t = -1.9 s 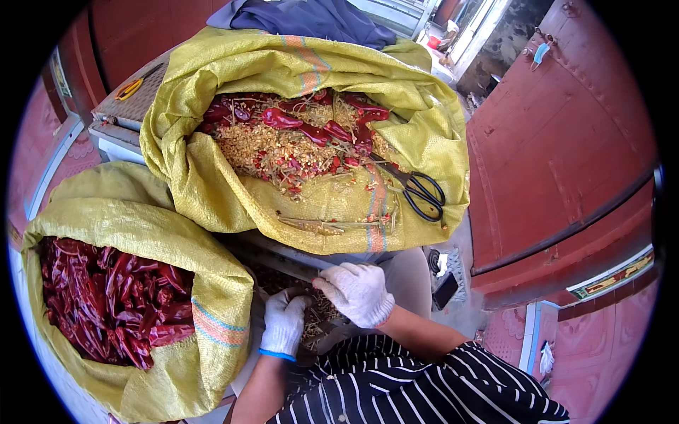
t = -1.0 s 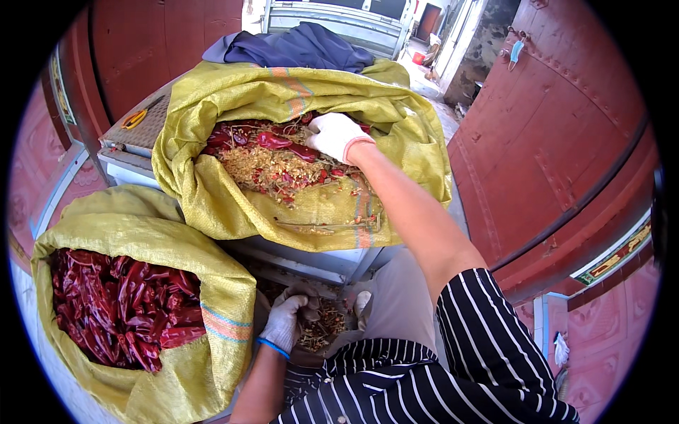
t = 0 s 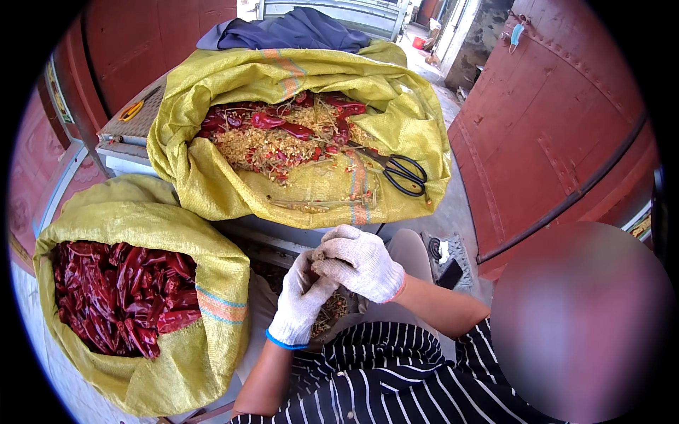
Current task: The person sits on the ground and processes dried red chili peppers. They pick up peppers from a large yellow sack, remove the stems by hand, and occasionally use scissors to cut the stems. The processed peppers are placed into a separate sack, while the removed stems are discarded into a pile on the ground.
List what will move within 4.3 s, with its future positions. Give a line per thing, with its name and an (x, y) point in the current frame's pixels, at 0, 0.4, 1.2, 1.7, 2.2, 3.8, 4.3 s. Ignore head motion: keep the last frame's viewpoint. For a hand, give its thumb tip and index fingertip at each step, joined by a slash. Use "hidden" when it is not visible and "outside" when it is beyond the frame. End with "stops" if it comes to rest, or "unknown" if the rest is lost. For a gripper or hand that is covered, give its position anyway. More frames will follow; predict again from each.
bunch of dried red chilies: hidden hidden (296, 263) (275, 265) (281, 269) (282, 265) (289, 270)
dried red chili pepper: (342, 130) (342, 130) (342, 130) (342, 130) (341, 131) (320, 264) (295, 269)
left hand: (331, 281)/(326, 258) (323, 281)/(328, 264) (303, 278)/(307, 266) (285, 278)/(287, 268) (296, 280)/(295, 270) (297, 273)/(292, 260) (306, 279)/(301, 259)
right hand: (320, 270)/(317, 259) (320, 265)/(319, 261) (328, 253)/(330, 240) (353, 170)/(342, 162) (350, 135)/(338, 124) (331, 237)/(323, 231) (304, 272)/(302, 264)

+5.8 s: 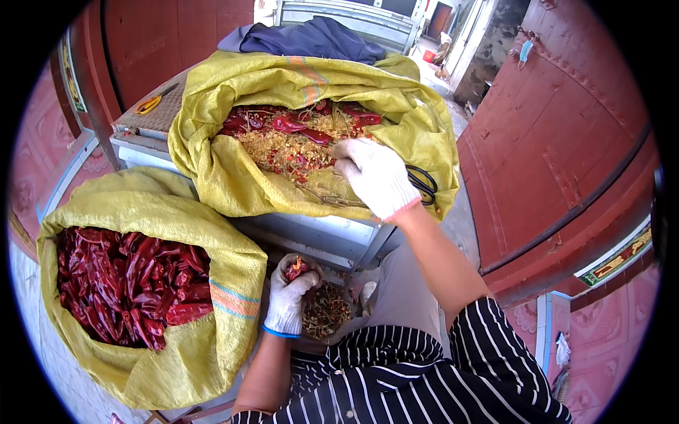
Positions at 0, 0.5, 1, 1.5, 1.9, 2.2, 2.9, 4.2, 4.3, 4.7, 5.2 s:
dried red chili pepper: (316, 137) (334, 115) (339, 234) (313, 263) (314, 268) hidden hidden hidden hidden hidden hidden
dried red chili pepper: (287, 125) (287, 125) (287, 125) (287, 125) (287, 125) (287, 125) (287, 125) (305, 268) (306, 269) (310, 286) (312, 277)
left hand: (314, 280)/(308, 267) (318, 280)/(312, 271) (303, 270)/(299, 264) (315, 279)/(318, 260) (317, 284)/(321, 266) (322, 288)/(323, 270) (305, 279)/(307, 269) (305, 280)/(296, 254) (307, 283)/(297, 254) (312, 288)/(309, 255) (311, 285)/(313, 274)
right hand: (338, 161)/(339, 155) (344, 122)/(348, 109) (353, 244)/(354, 224) (324, 269)/(313, 251) (325, 273)/(317, 261) (320, 276)/(313, 265) (340, 256)/(337, 246) (318, 298)/(322, 279) (317, 270)/(320, 253) (312, 274)/(308, 260) (313, 256)/(308, 262)

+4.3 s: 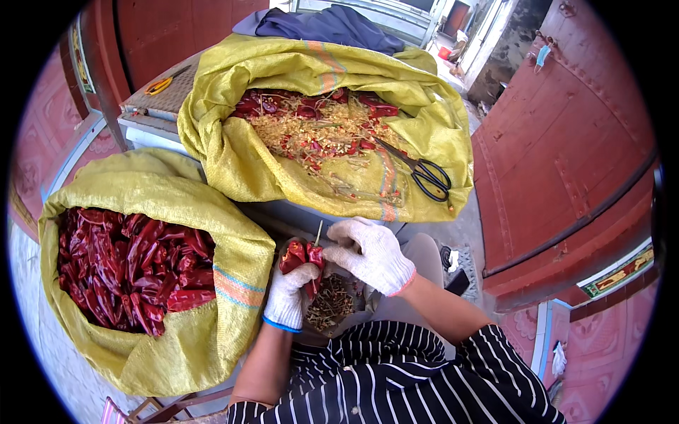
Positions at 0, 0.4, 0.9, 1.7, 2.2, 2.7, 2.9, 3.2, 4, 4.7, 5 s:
bunch of dried red chilies: (295, 257) (302, 263) (307, 263) (311, 270) (304, 260) (292, 257) (295, 261) (301, 265) (304, 265) (310, 262) (310, 265)
dried red chili pepper: (315, 260) (319, 277) (322, 268) hidden hidden hidden hidden hidden hidden hidden hidden
dried red chili pepper: (383, 110) (383, 110) (383, 110) (383, 110) (383, 110) (383, 110) (383, 110) (379, 109) (367, 187) (328, 264) hidden
left hand: (314, 274)/(305, 243) (319, 279)/(318, 244) (318, 276)/(320, 264) (326, 275)/(316, 260) (320, 262)/(306, 249) (304, 264)/(305, 263) (307, 274)/(306, 263) (315, 280)/(313, 266) (318, 279)/(319, 265) (327, 283)/(326, 253) (332, 284)/(329, 260)
right hand: (325, 261)/(330, 244) (320, 264)/(318, 250) (322, 246)/(317, 252) (323, 261)/(329, 256) (325, 236)/(322, 243) (360, 246)/(361, 241) (383, 135)/(384, 127) (382, 117)/(385, 105) (382, 189)/(375, 172) (340, 268)/(336, 242) (329, 271)/(331, 261)

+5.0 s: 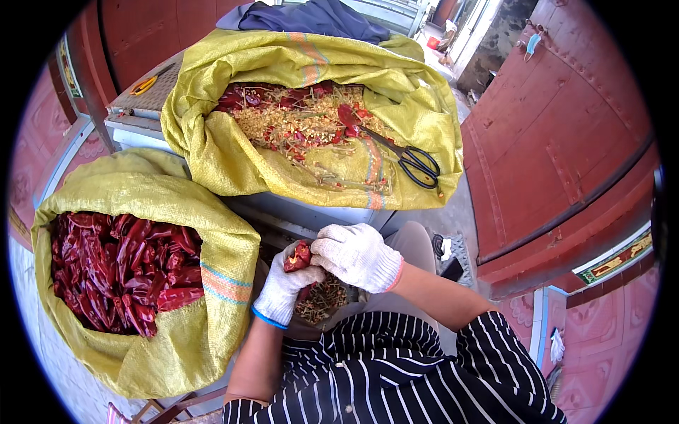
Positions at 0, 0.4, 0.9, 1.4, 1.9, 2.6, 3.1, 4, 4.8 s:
bunch of dried red chilies: (298, 258) (303, 257) (290, 257) (288, 256) (292, 252) (295, 259) (304, 260) (149, 223) hidden
dried red chili pepper: (348, 117) (348, 117) (348, 117) (352, 141) (310, 248) (308, 268) hidden hidden hidden
left hand: (321, 276)/(317, 252) (320, 274)/(314, 254) (305, 274)/(302, 256) (301, 270)/(301, 252) (309, 265)/(304, 240) (317, 278)/(317, 250) (321, 277)/(318, 255) (161, 227)/(142, 211) (256, 243)/(232, 201)
right hand: (317, 263)/(319, 253) (320, 237)/(315, 241) (347, 187)/(356, 177) (371, 161)/(373, 155) (324, 277)/(324, 269) (315, 260)/(313, 252) (318, 236)/(318, 245) (284, 102)/(279, 84) (363, 107)/(361, 99)

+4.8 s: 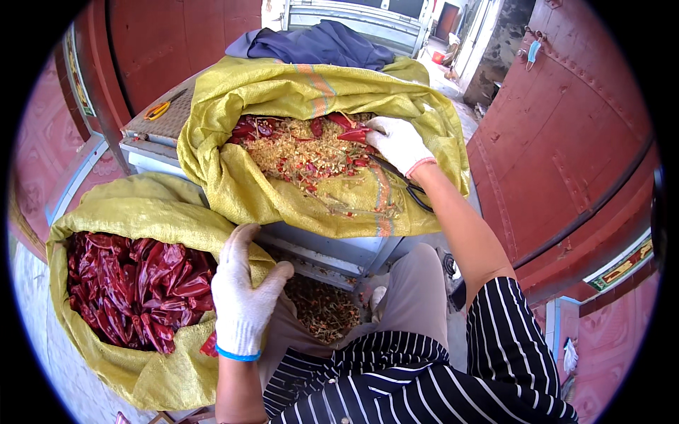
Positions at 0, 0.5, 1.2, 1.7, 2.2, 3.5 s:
small bunch of dried red chilies: (355, 135) (319, 225) (321, 257) (327, 274) (326, 272) (303, 275)
long dried red chili pepper: (339, 120) (339, 120) (339, 120) (339, 120) (339, 120) (356, 127)
left hand: (271, 270)/(248, 231) (323, 244)/(297, 209) (326, 260)/(327, 244) (333, 274)/(334, 262) (336, 273)/(339, 265) (318, 286)/(319, 275)
right hand: (369, 135)/(367, 127) (337, 232)/(335, 214) (327, 281)/(334, 250) (339, 263)/(329, 250) (338, 266)/(336, 258) (374, 146)/(379, 125)

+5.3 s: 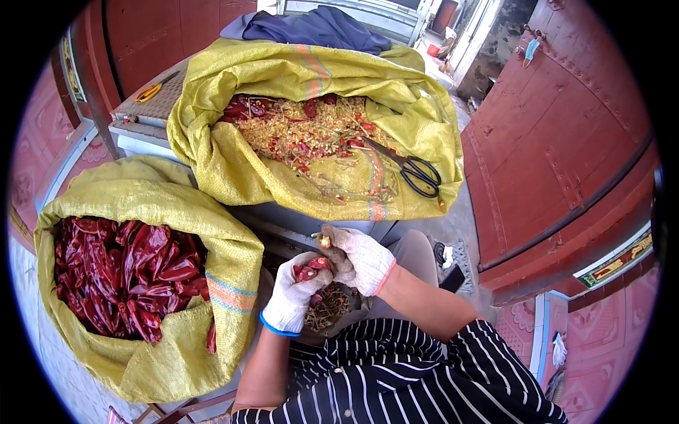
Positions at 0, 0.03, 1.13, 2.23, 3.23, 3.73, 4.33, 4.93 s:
small bunch of dried red chilies: (311, 269) (312, 269) (284, 261) (293, 255) (298, 260) stops
dark dried red chili pepper: (310, 108) (310, 108) (307, 108) (314, 246) (318, 253) hidden hidden hidden
left hand: (324, 278)/(325, 262) (325, 278)/(325, 261) (302, 270)/(300, 264) (313, 261)/(308, 245) (314, 269)/(310, 254) (323, 271)/(324, 262) (317, 266)/(314, 263) (307, 264)/(320, 265)
right hand: (324, 235)/(315, 243) (325, 233)/(315, 240) (315, 109)/(332, 110) (320, 273)/(326, 263) (322, 240)/(314, 245) (325, 260)/(321, 252) (326, 252)/(317, 251) (422, 181)/(424, 175)

